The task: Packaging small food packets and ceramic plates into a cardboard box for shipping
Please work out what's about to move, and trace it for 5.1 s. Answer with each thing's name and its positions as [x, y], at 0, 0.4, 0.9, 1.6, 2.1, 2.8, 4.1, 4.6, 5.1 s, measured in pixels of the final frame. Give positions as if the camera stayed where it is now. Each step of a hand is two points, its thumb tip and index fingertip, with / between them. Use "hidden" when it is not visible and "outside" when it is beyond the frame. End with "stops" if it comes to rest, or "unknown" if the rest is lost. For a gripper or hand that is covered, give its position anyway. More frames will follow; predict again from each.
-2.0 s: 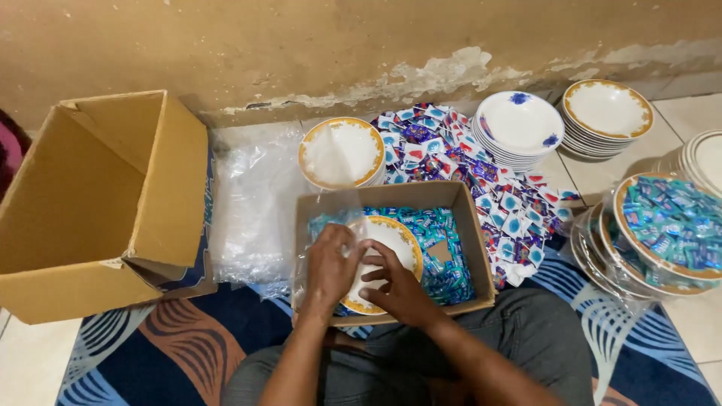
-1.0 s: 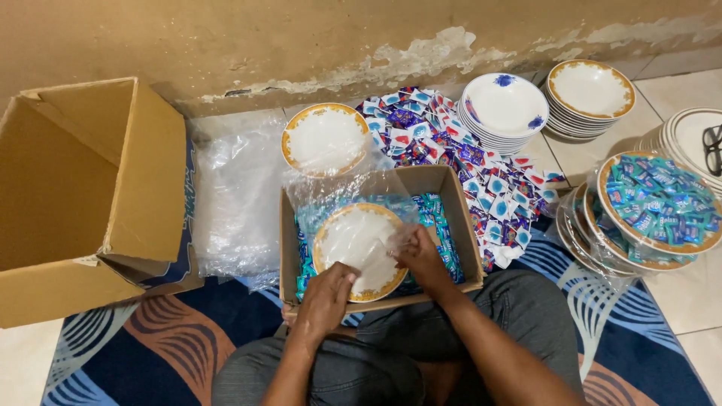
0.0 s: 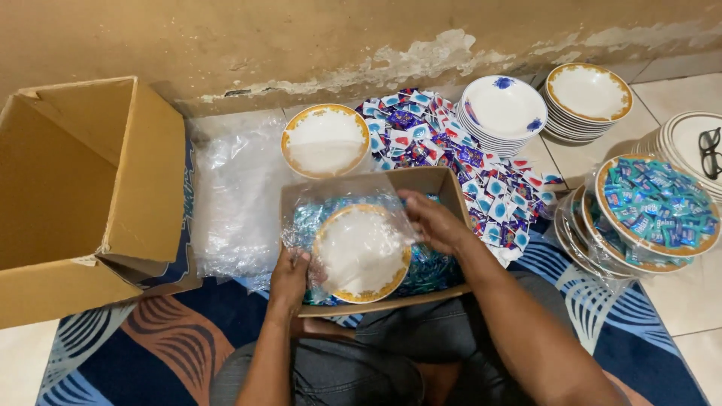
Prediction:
left hand: [309, 250]/[305, 244] [325, 258]/[281, 242] [315, 256]/[310, 258] [305, 261]/[300, 264] [317, 258]/[312, 260] [305, 258]/[302, 258] [301, 262]/[304, 241] [303, 258]/[304, 243] [301, 264]/[303, 236]
right hand: [406, 196]/[398, 191] [391, 225]/[394, 225] [406, 217]/[403, 216] [391, 239]/[385, 231] [396, 220]/[411, 223] [393, 225]/[395, 224] [408, 231]/[409, 231] [409, 223]/[411, 230] [412, 230]/[412, 210]

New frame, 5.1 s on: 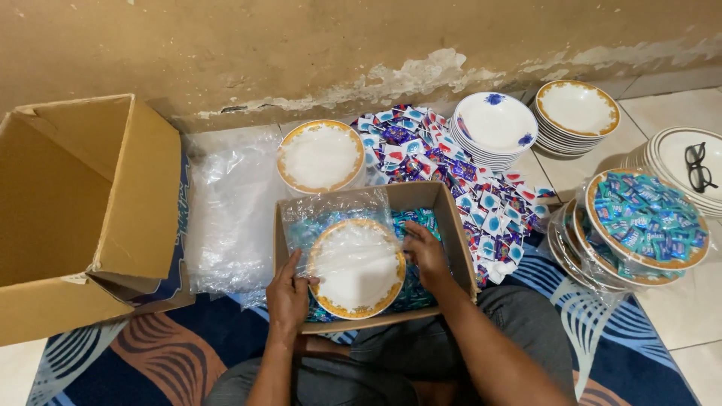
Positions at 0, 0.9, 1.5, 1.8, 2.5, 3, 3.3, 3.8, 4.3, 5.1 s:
white plate with gold rim: [357, 268] [371, 270] [413, 358] [353, 323] [368, 282] [351, 281] [351, 287] [344, 284] [355, 279] [359, 282]
left hand: [296, 279]/[297, 251] [287, 263]/[283, 259] [297, 265]/[293, 261] [300, 272]/[294, 264] [314, 284]/[317, 264] [302, 283]/[299, 259] [301, 283]/[299, 258] [289, 278]/[276, 267] [298, 279]/[296, 268] [303, 283]/[298, 274]
right hand: [406, 243]/[406, 223] [404, 255]/[408, 243] [469, 328]/[446, 324] [410, 314]/[399, 306] [410, 297]/[406, 279] [413, 234]/[395, 247] [397, 239]/[400, 245] [397, 245]/[396, 250] [403, 257]/[402, 249] [409, 258]/[413, 260]

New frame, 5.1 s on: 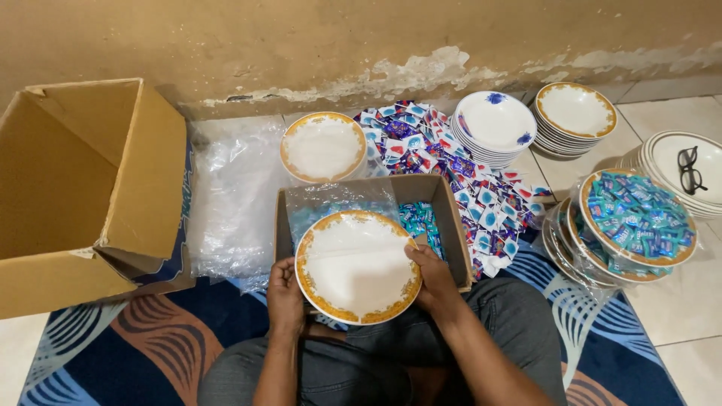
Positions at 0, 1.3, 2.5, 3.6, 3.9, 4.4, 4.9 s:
white plate with gold rim: [359, 267] [353, 257] [350, 255] [358, 277] [356, 273] [365, 272] [362, 270]
clear plastic bag: [345, 220] [337, 235] [348, 245] [365, 307] [365, 304] [370, 294] [370, 280]
left hand: [303, 268]/[299, 259] [339, 289]/[320, 276] [292, 260]/[295, 258] [326, 333]/[319, 311] [339, 349]/[336, 354] [325, 291]/[324, 291] [330, 291]/[326, 293]
right hand: [407, 247]/[411, 250] [404, 254]/[403, 255] [402, 220]/[409, 232] [397, 309]/[408, 274] [418, 268]/[404, 271] [418, 281]/[414, 293] [406, 253]/[399, 246]

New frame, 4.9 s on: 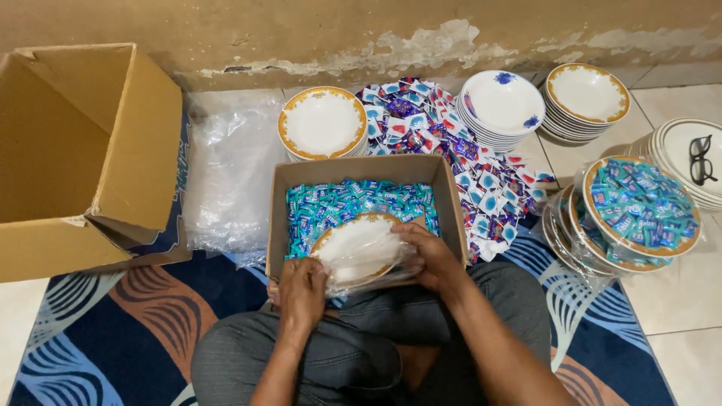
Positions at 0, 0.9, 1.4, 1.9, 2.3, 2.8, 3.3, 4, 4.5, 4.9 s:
white plate with gold rim: [358, 249] [358, 251] [345, 222] [319, 133] [321, 135] [327, 128] stops
clear plastic bag: [364, 259] [355, 255] [340, 224] [319, 139] [322, 141] [329, 136] stops
left hand: [324, 269]/[320, 271] [333, 240]/[331, 247] [260, 229]/[270, 215] [296, 231]/[303, 233] [309, 233]/[313, 237] [320, 239]/[320, 244] [332, 245]/[325, 253] [319, 257]/[324, 258] [314, 237]/[309, 229] [311, 231]/[306, 229]
right hand: [402, 234]/[395, 227] [366, 257]/[358, 213] [367, 183]/[360, 179] [336, 107]/[332, 109] [344, 132]/[339, 101] [342, 171]/[334, 169] [382, 212]/[378, 208] [400, 242]/[398, 243] [398, 243]/[393, 239] [401, 260]/[396, 268]

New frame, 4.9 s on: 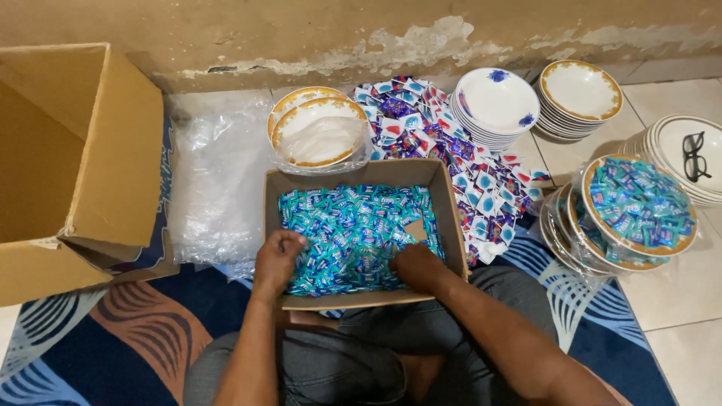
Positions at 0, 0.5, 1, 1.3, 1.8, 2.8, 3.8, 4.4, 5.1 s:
handful of teal candy packets: [298, 246] [299, 245] [299, 244] [284, 253] [290, 255] [301, 258] [304, 118] stops
handful of teal candy packets: hidden [417, 232] [402, 249] [394, 258] [410, 232] hidden [321, 135] [314, 115] [314, 115]
left hand: [306, 240]/[300, 238] [306, 271]/[311, 273] [291, 233]/[289, 238] [278, 230]/[279, 233] [305, 266]/[315, 264] [287, 241]/[296, 237] [281, 133]/[297, 137] [327, 278]/[334, 276] [289, 235]/[290, 231]
right hand: [399, 267]/[395, 274] [418, 228]/[411, 226] [404, 265]/[401, 268] [394, 257]/[396, 260] [439, 206]/[403, 218] [398, 250]/[406, 249] [384, 127]/[359, 131] [402, 236]/[397, 236] [393, 276]/[394, 281]

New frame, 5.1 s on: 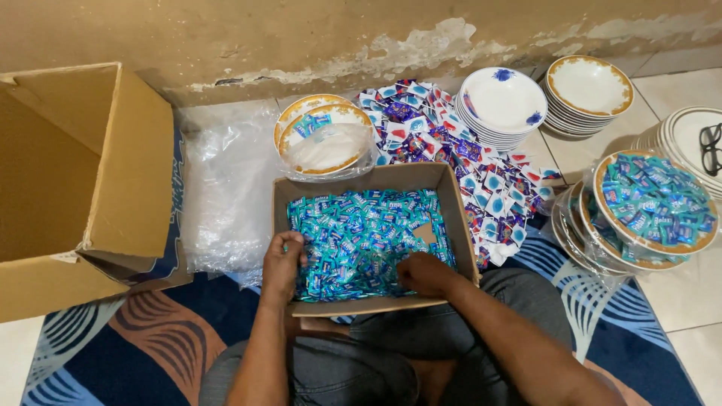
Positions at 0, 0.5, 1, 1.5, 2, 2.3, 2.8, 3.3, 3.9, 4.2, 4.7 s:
handful of teal candy packets: [289, 247] [292, 245] [295, 243] [304, 247] [313, 252] [306, 249] [307, 251] [315, 254] [321, 154] [311, 125] [311, 125]
handful of teal candy packets: hidden [426, 239] [419, 239] [413, 240] [428, 238] [424, 238] [417, 237] [410, 236] [335, 151] [321, 120] [321, 120]
left hand: [297, 240]/[299, 237] [315, 277]/[321, 278] [276, 231]/[288, 231] [327, 266]/[333, 251] [326, 257]/[316, 256] [288, 233]/[302, 228] [291, 234]/[300, 229] [298, 237]/[304, 238] [290, 119]/[295, 143] [302, 183]/[316, 186] [330, 280]/[332, 280]
right hand: [402, 279]/[404, 284] [438, 210]/[428, 233] [413, 269]/[408, 268] [404, 245]/[411, 249] [426, 218]/[427, 230] [414, 263]/[412, 264] [410, 261]/[413, 264] [412, 219]/[405, 227] [377, 115]/[358, 141] [410, 156]/[380, 163] [413, 229]/[411, 238]

